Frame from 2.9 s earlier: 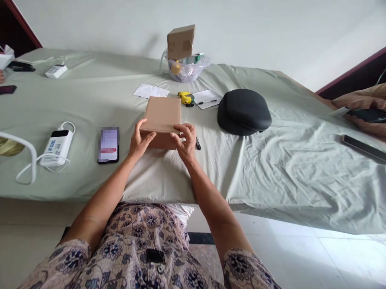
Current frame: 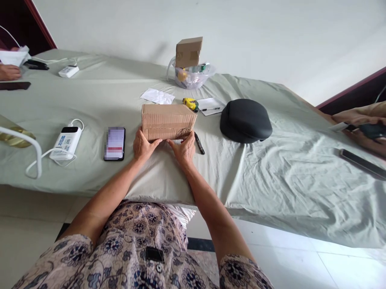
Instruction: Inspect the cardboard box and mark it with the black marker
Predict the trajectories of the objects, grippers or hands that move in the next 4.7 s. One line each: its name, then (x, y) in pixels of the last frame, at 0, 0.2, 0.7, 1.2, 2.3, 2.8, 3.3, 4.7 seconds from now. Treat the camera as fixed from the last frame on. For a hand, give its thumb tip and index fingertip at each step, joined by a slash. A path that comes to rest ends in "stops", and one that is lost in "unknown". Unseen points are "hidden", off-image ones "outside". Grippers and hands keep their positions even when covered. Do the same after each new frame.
long brown cardboard box: (169, 122) (167, 120) (167, 121) (166, 122) (164, 123) (164, 122) (164, 120) (160, 119)
left hand: (161, 139)/(142, 127) (158, 138)/(141, 126) (156, 136)/(144, 127) (153, 131)/(142, 123) (154, 131)/(145, 119) unknown
right hand: (167, 139)/(189, 129) (175, 137)/(186, 129) (186, 132)/(187, 136) (180, 134)/(186, 141) (156, 150)/(158, 153) (155, 151)/(155, 153) (160, 146)/(164, 138) (183, 134)/(178, 129)

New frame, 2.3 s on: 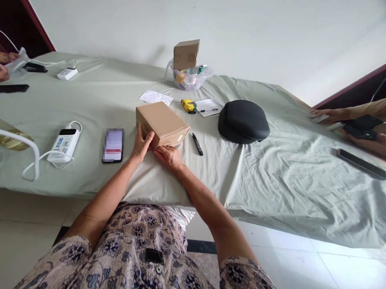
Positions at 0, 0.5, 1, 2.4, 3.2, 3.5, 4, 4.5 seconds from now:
right hand: (155, 151)/(157, 155) (153, 153)/(154, 154) (158, 148)/(162, 140) (182, 135)/(177, 131) (191, 136)/(188, 126) (190, 137)/(187, 125) (161, 145)/(168, 129) (164, 142)/(170, 132)

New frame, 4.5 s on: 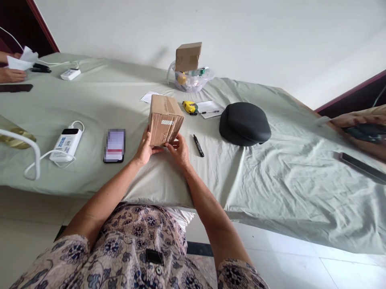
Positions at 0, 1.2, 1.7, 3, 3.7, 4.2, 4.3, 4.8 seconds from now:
left hand: (152, 131)/(150, 124) (161, 139)/(148, 124) (166, 142)/(158, 129) (158, 144)/(152, 140) (155, 142)/(150, 139) (157, 143)/(151, 139) (157, 143)/(151, 141) (158, 143)/(153, 145)
right hand: (165, 143)/(171, 133) (173, 143)/(176, 144) (170, 143)/(178, 135) (163, 145)/(173, 141) (172, 143)/(171, 143) (170, 143)/(174, 145) (172, 142)/(175, 145) (175, 140)/(176, 141)

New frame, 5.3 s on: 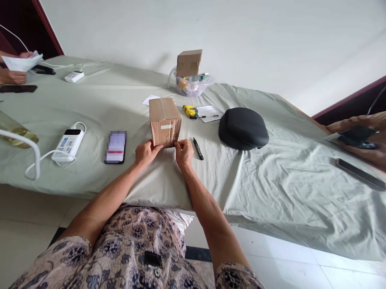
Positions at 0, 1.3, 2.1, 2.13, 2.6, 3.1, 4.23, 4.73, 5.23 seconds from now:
long brown cardboard box: (165, 121) (165, 124) (175, 127) (177, 127) (178, 131) (176, 134) (169, 126) (168, 127) (178, 133)
left hand: (160, 146)/(154, 148) (164, 144)/(140, 126) (168, 150)/(149, 127) (169, 151)/(150, 127) (163, 151)/(151, 125) (150, 138)/(148, 124) unknown
right hand: (176, 142)/(178, 146) (161, 150)/(163, 153) (172, 146)/(178, 135) (172, 146)/(177, 135) (189, 141)/(200, 129) (203, 136)/(196, 132) (167, 144)/(196, 128) (192, 137)/(191, 135) (213, 137)/(203, 142)

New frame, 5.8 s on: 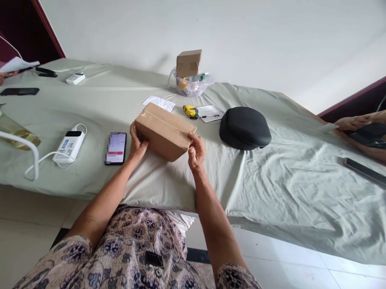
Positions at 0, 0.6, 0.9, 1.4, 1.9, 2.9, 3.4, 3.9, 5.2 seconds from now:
left hand: (151, 138)/(134, 121) (165, 157)/(159, 131) (167, 156)/(159, 132) (160, 148)/(155, 128) (152, 142)/(148, 125) (138, 132)/(144, 130) (146, 134)/(142, 134) (156, 139)/(143, 126) (146, 130)/(145, 125)
right hand: (190, 149)/(186, 134) (173, 146)/(173, 140) (179, 143)/(179, 136) (183, 140)/(180, 140) (168, 152)/(171, 147) (164, 152)/(182, 129) (155, 157)/(176, 131) (157, 152)/(165, 141) (196, 137)/(192, 140)

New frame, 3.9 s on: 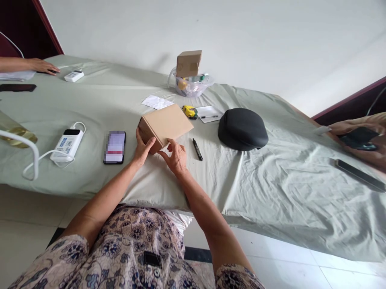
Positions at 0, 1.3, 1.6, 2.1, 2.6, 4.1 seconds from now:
long brown cardboard box: (165, 128) (169, 131) (166, 131) (159, 126) (168, 128) (156, 127)
left hand: (156, 138)/(142, 126) (146, 130)/(144, 124) (143, 128)/(145, 128) (133, 125)/(138, 124) (158, 141)/(142, 122) (148, 128)/(129, 127)
right hand: (156, 152)/(164, 141) (195, 137)/(191, 140) (189, 138)/(186, 135) (182, 141)/(181, 133) (175, 142)/(189, 131) (151, 154)/(156, 157)

